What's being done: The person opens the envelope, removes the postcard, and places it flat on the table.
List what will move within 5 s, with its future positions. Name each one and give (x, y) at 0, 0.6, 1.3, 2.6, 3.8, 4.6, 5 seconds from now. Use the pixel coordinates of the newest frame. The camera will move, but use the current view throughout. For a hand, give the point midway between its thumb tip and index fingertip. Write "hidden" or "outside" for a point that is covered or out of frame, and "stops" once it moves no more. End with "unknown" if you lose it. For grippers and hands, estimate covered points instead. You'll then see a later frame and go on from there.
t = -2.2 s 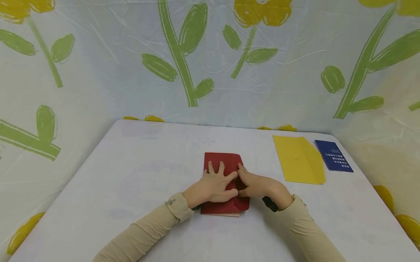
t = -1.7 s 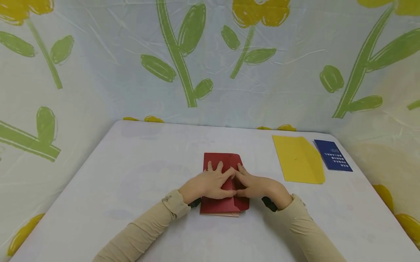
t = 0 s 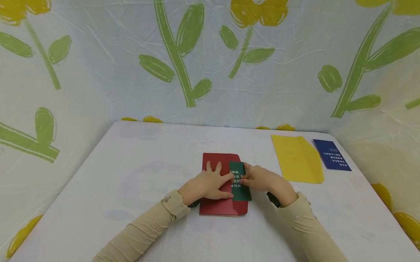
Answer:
red envelope: (223, 184) (223, 184) (223, 184) (221, 185) (221, 187) (220, 190) (222, 197)
green postcard with large white text: (236, 181) (238, 182) (243, 181) (251, 182) (259, 182) (259, 183) (265, 192)
left hand: (233, 190) (232, 191) (232, 191) (232, 195) (232, 202) (229, 205) (232, 211)
right hand: (241, 184) (233, 184) (240, 184) (245, 187) (251, 187) (252, 189) (258, 199)

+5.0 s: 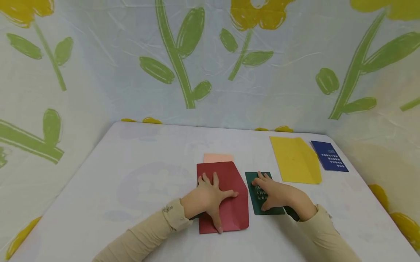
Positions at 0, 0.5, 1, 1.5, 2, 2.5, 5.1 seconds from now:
red envelope: (222, 197) (229, 208) (243, 218) (264, 221) (273, 224) (291, 225) (321, 224)
green postcard with large white text: (264, 193) (277, 207) (296, 219) (321, 225) (326, 228) (349, 228) hidden
left hand: (231, 212) (238, 224) (253, 237) (273, 239) (265, 246) (285, 248) (322, 249)
right hand: (257, 200) (269, 214) (287, 225) (306, 221) (312, 231) (334, 230) unknown

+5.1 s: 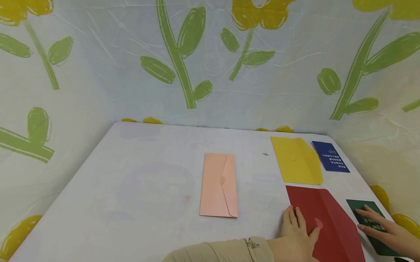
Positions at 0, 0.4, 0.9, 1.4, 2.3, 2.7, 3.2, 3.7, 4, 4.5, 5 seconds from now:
left hand: (323, 250) (312, 232) (243, 190) (223, 199) unknown

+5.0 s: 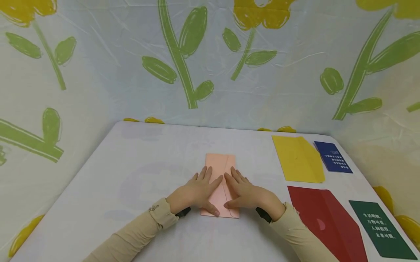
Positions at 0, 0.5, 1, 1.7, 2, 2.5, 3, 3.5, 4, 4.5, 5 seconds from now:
right hand: (227, 189) (227, 187) (240, 189) (238, 191) (238, 188) (237, 188) (236, 189) (236, 188) (236, 188) (235, 188) (232, 189)

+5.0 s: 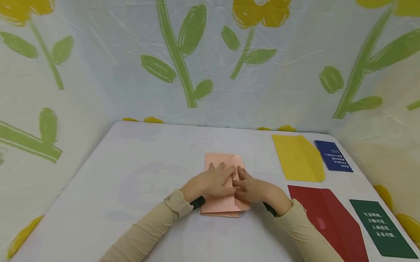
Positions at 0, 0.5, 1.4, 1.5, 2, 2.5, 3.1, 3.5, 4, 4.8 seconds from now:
green postcard with small white text: hidden (233, 174) (239, 180) (238, 180) (238, 179) (239, 181) (245, 182) (257, 183) (262, 183) (264, 186)
left hand: (234, 185) (236, 188) (233, 196) (234, 196) (233, 196) (233, 196) (233, 197) (233, 197) (237, 197) (238, 200)
right hand: (232, 189) (235, 187) (241, 170) (243, 169) (243, 178) (245, 182) (259, 184) (270, 185) (274, 186) (254, 187)

